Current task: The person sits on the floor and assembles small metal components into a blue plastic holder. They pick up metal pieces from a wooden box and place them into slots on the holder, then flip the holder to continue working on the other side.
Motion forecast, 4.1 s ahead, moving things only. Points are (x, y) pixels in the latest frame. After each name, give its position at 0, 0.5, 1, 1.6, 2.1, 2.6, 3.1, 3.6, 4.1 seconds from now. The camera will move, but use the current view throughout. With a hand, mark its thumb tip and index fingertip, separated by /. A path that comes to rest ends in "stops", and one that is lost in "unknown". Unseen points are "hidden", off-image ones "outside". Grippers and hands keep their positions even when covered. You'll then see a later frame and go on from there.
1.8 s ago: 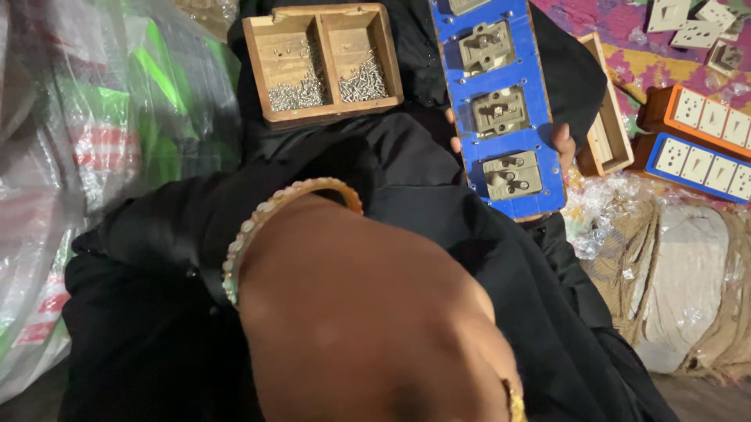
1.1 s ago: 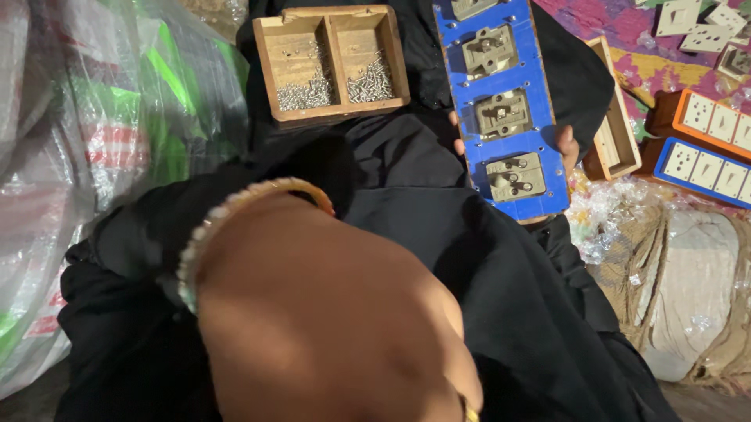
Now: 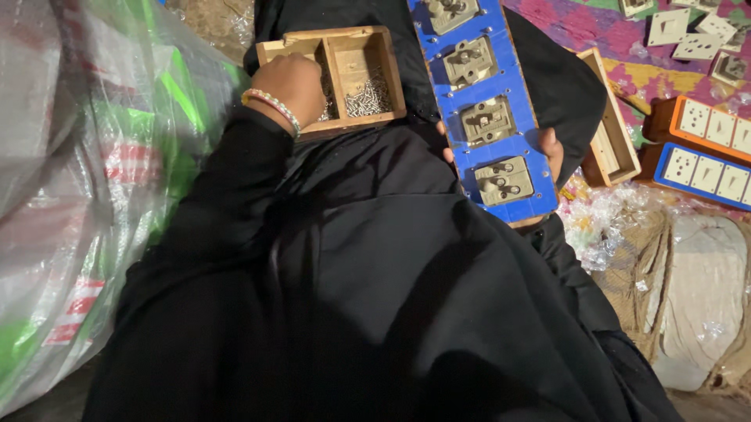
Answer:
blue switchboard panel with sockets and switches: (479, 91) (472, 93) (469, 93) (475, 93) (470, 95) (472, 95) (471, 96) (468, 97) (503, 80)
left hand: (310, 88)/(304, 85) (442, 115)/(435, 108) (446, 122)/(445, 109) (448, 126)/(446, 119) (446, 119)/(451, 114) (439, 113)/(443, 101) (438, 112)/(440, 101) (436, 116)/(435, 105) (428, 88)/(420, 70)
right hand: (560, 128)/(468, 114) (552, 127)/(467, 116) (545, 128)/(468, 113) (549, 133)/(468, 114) (544, 133)/(465, 117) (550, 135)/(465, 117) (547, 138)/(464, 113) (545, 136)/(464, 114) (563, 128)/(523, 80)

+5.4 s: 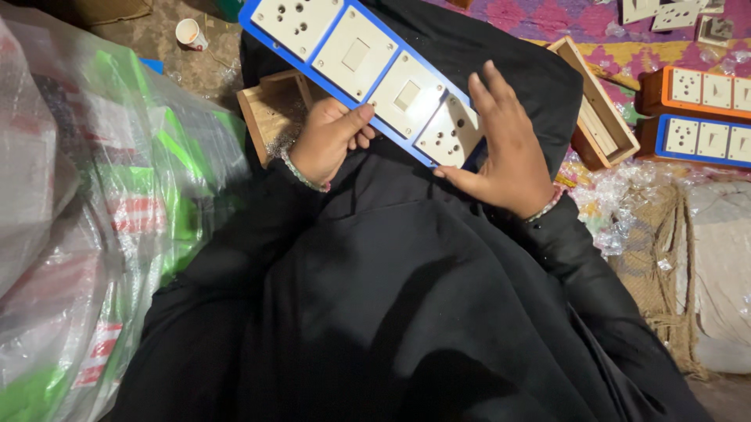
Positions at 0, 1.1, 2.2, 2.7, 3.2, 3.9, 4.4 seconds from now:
blue switchboard panel with sockets and switches: (378, 77) (395, 67) (420, 115) (427, 115) (425, 117) (420, 118) (402, 119)
left hand: (368, 106)/(374, 119) (387, 88)/(393, 99) (328, 117)/(328, 116) (293, 129)/(291, 128) (292, 124)/(290, 117) (331, 118)/(323, 111) (405, 129)/(403, 132)
right hand: (437, 172)/(474, 76) (439, 171)/(437, 129) (478, 139)/(451, 131) (490, 138)/(460, 129) (487, 139)/(457, 131) (477, 142)/(452, 134) (445, 168)/(436, 145)

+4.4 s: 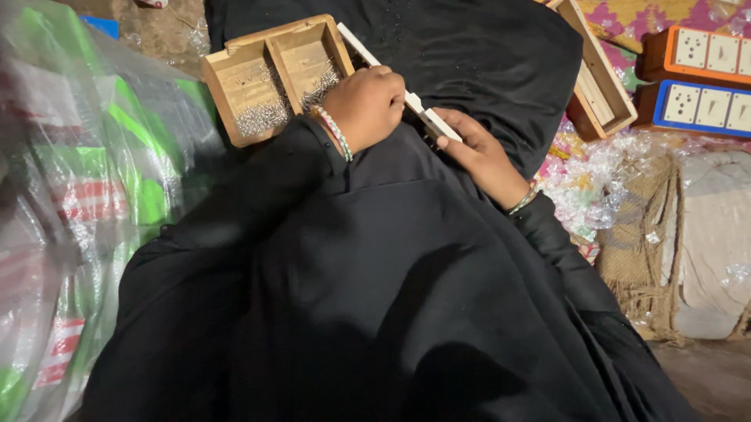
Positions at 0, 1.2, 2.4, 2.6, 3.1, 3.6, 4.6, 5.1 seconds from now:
blue switchboard panel with sockets and switches: (393, 86) (404, 85) stops
left hand: (397, 97)/(394, 101) (418, 93)/(412, 94) (423, 88)/(423, 92) (420, 91)/(424, 91) (424, 88)/(424, 87) (427, 88)/(424, 84) (430, 94)/(428, 95) (421, 91)/(432, 90)
right hand: (440, 141)/(430, 116) (463, 114)/(432, 92) (465, 108)/(437, 89) stops

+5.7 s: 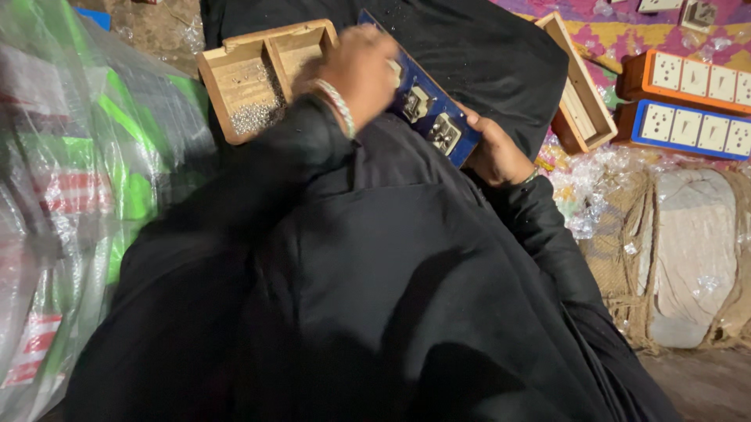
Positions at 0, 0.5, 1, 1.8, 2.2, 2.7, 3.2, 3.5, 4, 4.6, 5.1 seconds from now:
blue switchboard panel with sockets and switches: (410, 87) (408, 87) (397, 89) (394, 91) (398, 97) (395, 96) (396, 94) (392, 92) (394, 91) (387, 90) (397, 93)
left hand: (386, 63)/(390, 58) (308, 87)/(303, 79) (326, 88)/(314, 89) (351, 59)/(353, 57) (405, 75)/(402, 76) (396, 80)/(396, 82) (381, 89)/(395, 85) (380, 89)/(388, 83) (389, 83)/(389, 76) (338, 52)/(334, 48) (328, 90)/(324, 88)
right hand: (470, 113)/(440, 100) (472, 112)/(438, 99) (457, 117)/(426, 99) (441, 140)/(428, 113) (438, 141)/(424, 113) (438, 143)/(424, 120) (439, 138)/(422, 114) (428, 124)/(414, 106) (415, 117)/(400, 79) (420, 126)/(392, 83) (426, 119)/(399, 79)

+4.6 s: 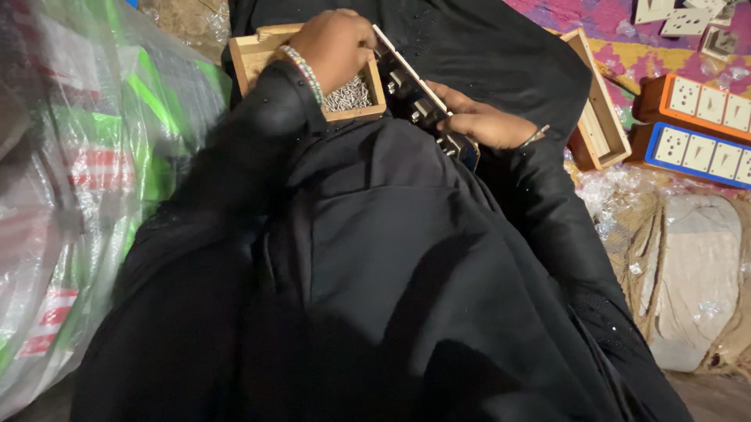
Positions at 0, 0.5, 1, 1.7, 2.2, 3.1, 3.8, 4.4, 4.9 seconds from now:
blue switchboard panel with sockets and switches: (414, 91) (425, 94) (429, 93) (433, 93) (432, 95) (436, 93) stops
left hand: (370, 51)/(367, 46) (355, 87)/(351, 86) (341, 74)/(339, 75) (293, 85)/(289, 85) (408, 65)/(403, 64) (437, 79)/(435, 79) stops
right hand: (444, 129)/(420, 85) (452, 122)/(427, 81) (465, 118)/(439, 82) (468, 117)/(437, 80) (467, 118)/(438, 83) (476, 112)/(447, 85) stops

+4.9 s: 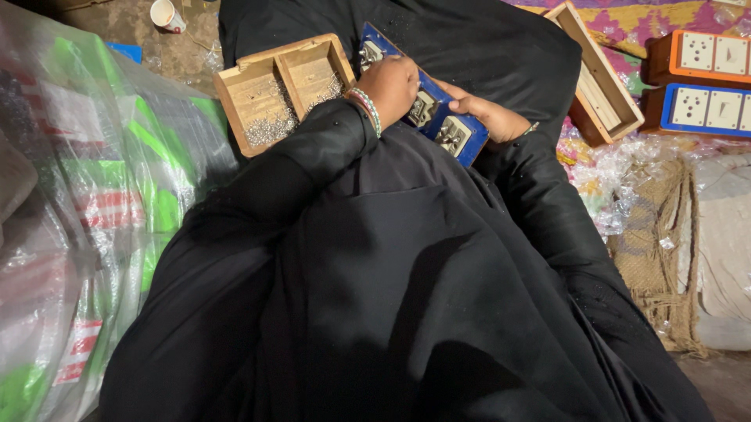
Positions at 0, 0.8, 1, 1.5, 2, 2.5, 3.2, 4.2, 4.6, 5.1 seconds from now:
left hand: (415, 79)/(412, 77) (411, 78)/(410, 77) (411, 80)/(406, 78) (407, 80)/(411, 78) (402, 85)/(414, 84) (406, 84)/(413, 83) (407, 93)/(416, 89) (426, 106)/(433, 106) (424, 103)/(433, 86) (341, 60)/(340, 51)
right hand: (454, 106)/(424, 83) (451, 106)/(420, 84) (450, 107)/(422, 83) (450, 104)/(422, 81) (451, 104)/(422, 82) (450, 105)/(425, 84) (451, 106)/(423, 87) (449, 99)/(424, 86) (459, 97)/(427, 98) (462, 127)/(459, 105)

